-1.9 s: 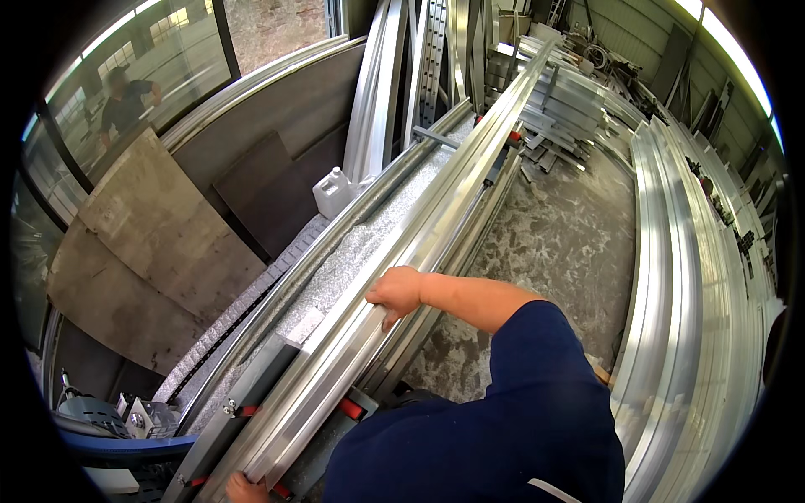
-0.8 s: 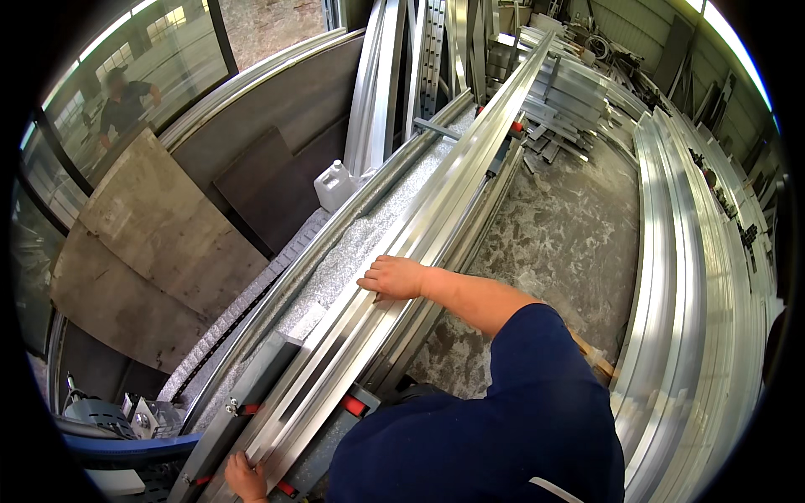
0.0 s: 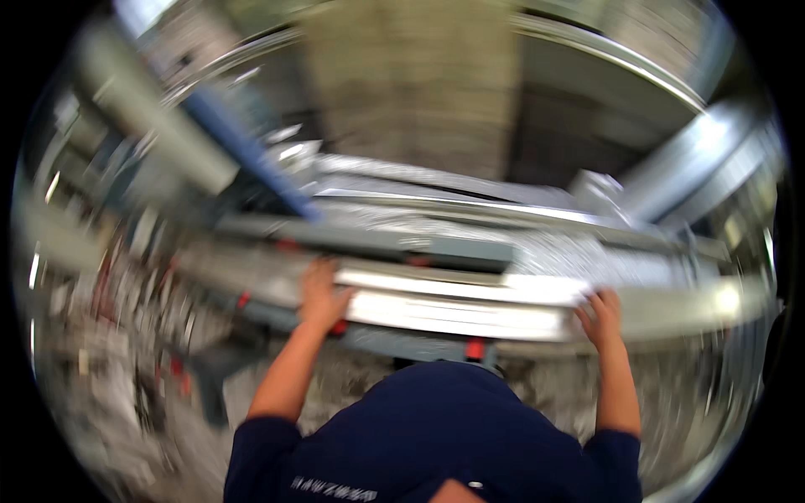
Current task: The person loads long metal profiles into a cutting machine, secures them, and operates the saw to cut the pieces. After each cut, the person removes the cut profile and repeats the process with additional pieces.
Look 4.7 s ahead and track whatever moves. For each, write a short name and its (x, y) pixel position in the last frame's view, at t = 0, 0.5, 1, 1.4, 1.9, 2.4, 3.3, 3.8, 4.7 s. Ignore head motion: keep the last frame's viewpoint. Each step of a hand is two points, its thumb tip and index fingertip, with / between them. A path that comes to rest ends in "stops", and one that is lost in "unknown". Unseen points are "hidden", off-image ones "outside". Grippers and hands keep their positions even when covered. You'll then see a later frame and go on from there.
bundle of long aluminium profiles: (528, 306) (425, 315) (407, 310) (384, 313) (303, 293) (291, 287) (287, 298) (293, 297) (299, 296)
left hand: (351, 291)/(333, 262) (352, 309)/(328, 283) (363, 310)/(339, 283) (288, 318)/(266, 301) (198, 268)/(192, 267) (203, 251)/(207, 255) (175, 251)/(194, 253) (181, 252)/(194, 251) (198, 257)/(197, 251)
right hand: (580, 312)/(587, 297) (494, 327)/(495, 317) (467, 308)/(469, 296) (440, 318)/(445, 300) (334, 292)/(331, 272) (315, 290)/(311, 272) (277, 289)/(277, 274) (278, 285)/(276, 274) (308, 277)/(315, 271)

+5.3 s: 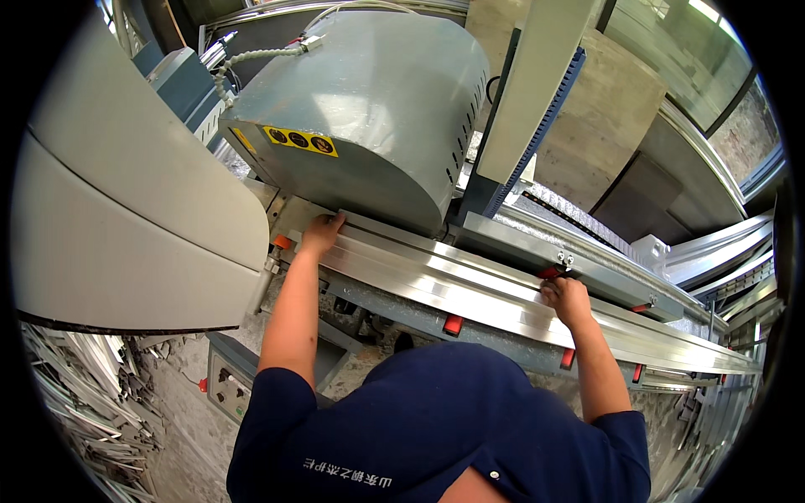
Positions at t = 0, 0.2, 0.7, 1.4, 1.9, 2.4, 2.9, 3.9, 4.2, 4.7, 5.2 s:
bundle of long aluminium profiles: (547, 308) (549, 311) (545, 312) (542, 313) (539, 306) (538, 294) (545, 295) (541, 310) stops
left hand: (345, 215)/(338, 217) (349, 209)/(343, 219) (334, 204)/(333, 213) (321, 219)/(311, 213) (335, 228)/(321, 224) (344, 219)/(335, 217) (320, 231)/(303, 215) (343, 253)/(323, 242) (343, 258)/(328, 247) (358, 268)/(344, 253) (367, 271)/(351, 255)
right hand: (545, 292)/(552, 290) (545, 292)/(552, 289) (539, 298)/(547, 287) (535, 306)/(542, 294) (515, 295)/(518, 283) (518, 292)/(523, 279) (528, 295)/(532, 275) (540, 307)/(531, 289) stops

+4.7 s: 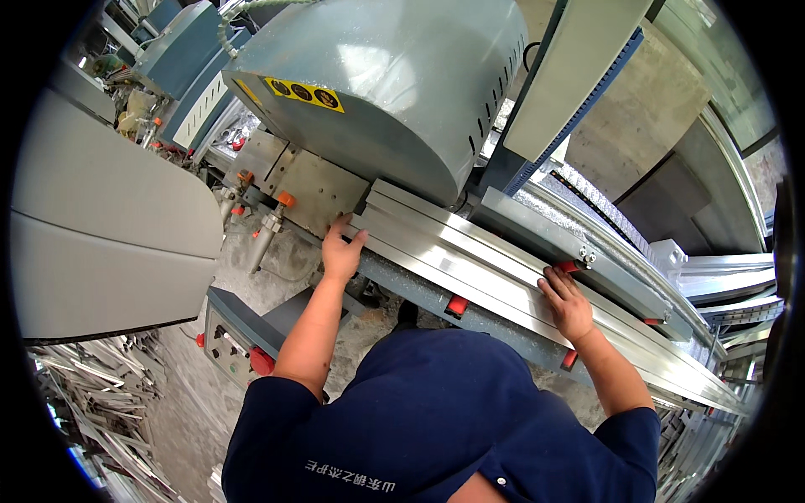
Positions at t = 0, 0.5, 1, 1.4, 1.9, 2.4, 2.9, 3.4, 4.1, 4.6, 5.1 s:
bundle of long aluminium profiles: (547, 299) (548, 296) (547, 298) (552, 299) (614, 328) (646, 350) stops
long aluminium profile: (535, 316) (535, 314) (535, 319) (539, 322) (599, 343) (651, 383) (643, 391) (632, 393) (638, 391) (632, 388) (632, 388)
left hand: (363, 232)/(350, 216) (372, 237)/(357, 218) (362, 234)/(344, 226) (355, 238)/(341, 231) (316, 233)/(309, 225) (311, 215)/(297, 198) (350, 266)/(352, 251) (329, 261)/(329, 248) (339, 269)/(337, 255) (334, 261)/(334, 247) (333, 264)/(333, 251)
right hand: (553, 301)/(542, 281) (554, 300)/(543, 281) (548, 297)/(537, 278) (546, 296)/(535, 278) (597, 317)/(618, 306) (657, 372)/(648, 365) (645, 376)/(635, 382) (631, 377)/(622, 384) stops

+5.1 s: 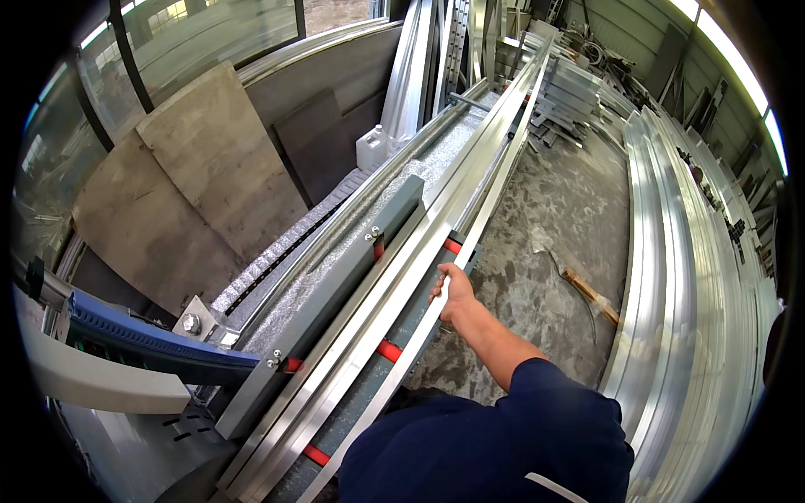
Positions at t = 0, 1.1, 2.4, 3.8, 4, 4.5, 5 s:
bundle of long aluminium profiles: (429, 226) (429, 226) (407, 279) (421, 246) (423, 246) (379, 310) (332, 337)
long aluminium profile: (463, 258) (465, 257) (400, 294) (425, 260) (425, 259) hidden hidden
left hand: outside outside (274, 487)/(236, 481) (280, 485)/(230, 475) (284, 476)/(241, 468) (297, 468)/(256, 453) (288, 461)/(247, 452)
right hand: (440, 267)/(446, 278) (441, 265)/(447, 276) (407, 279)/(427, 289) (416, 257)/(425, 270) (418, 261)/(432, 273) (482, 321)/(492, 314) (346, 408)/(305, 397)

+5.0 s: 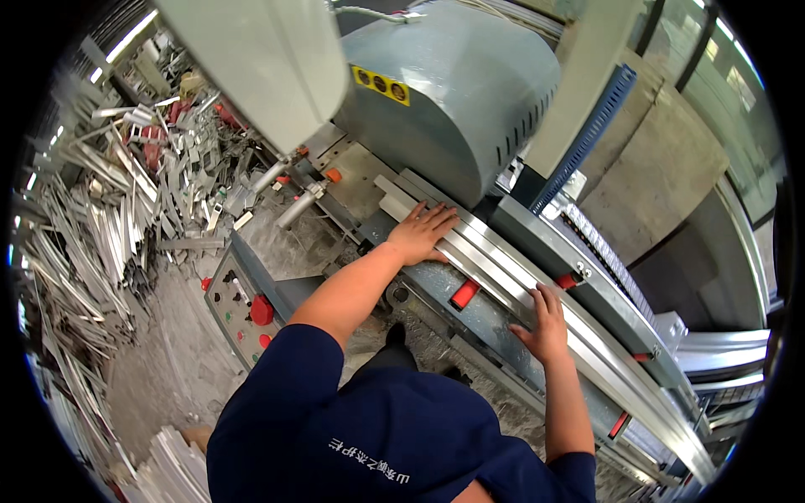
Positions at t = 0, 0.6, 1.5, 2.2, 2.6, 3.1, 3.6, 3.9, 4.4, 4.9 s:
bundle of long aluminium profiles: (553, 312) (543, 297) (503, 252) (446, 192) (420, 193) (460, 240) stops
left hand: (444, 259)/(454, 217) (412, 224)/(391, 195) (391, 172)/(399, 175) (316, 113)/(324, 128) (299, 103)/(301, 117) (276, 130)/(269, 145) (201, 364)/(202, 375) (283, 467)/(286, 465) (191, 400)/(196, 405) (178, 346)/(179, 350)
right hand: (515, 329)/(534, 292) (469, 274)/(481, 229) (479, 276)/(484, 217) (370, 198)/(383, 142) (333, 165)/(324, 134) (358, 267)/(348, 240) (366, 351)/(363, 336) (300, 352)/(296, 341) (191, 342)/(189, 332) (176, 274)/(178, 265)

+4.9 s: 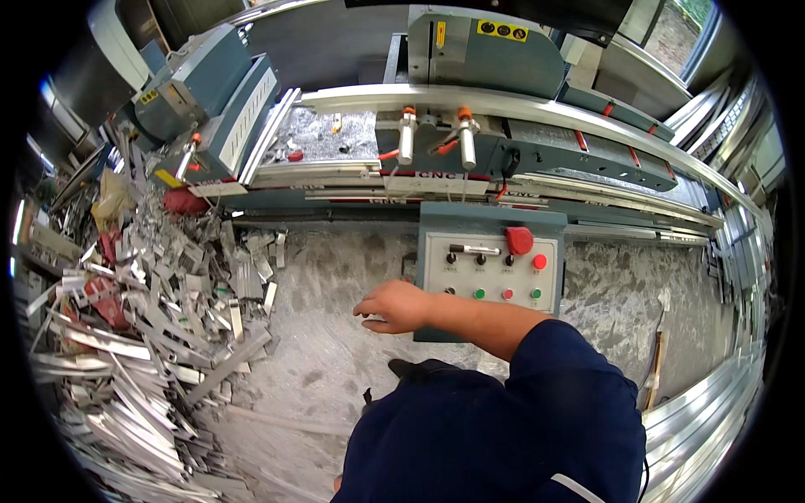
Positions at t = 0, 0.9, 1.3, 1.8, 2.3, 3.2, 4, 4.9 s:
bundle of long aluminium profiles: (579, 119) (579, 119) (514, 137) (503, 134) (465, 112) (454, 104) (443, 99) (423, 129)
left hand: (354, 456)/(356, 460) (244, 209)/(245, 210) (270, 156)/(272, 155) (349, 106)/(356, 102) (279, 123)/(295, 115) (248, 146)/(256, 123) (253, 128)/(262, 110) (265, 116)/(265, 98)
right hand: (370, 326)/(361, 314) (363, 170)/(372, 177) (384, 100)/(377, 110) (375, 100)/(377, 110) (307, 115)/(306, 131) (323, 124)/(324, 100) (327, 115)/(328, 97) (320, 113)/(322, 94)

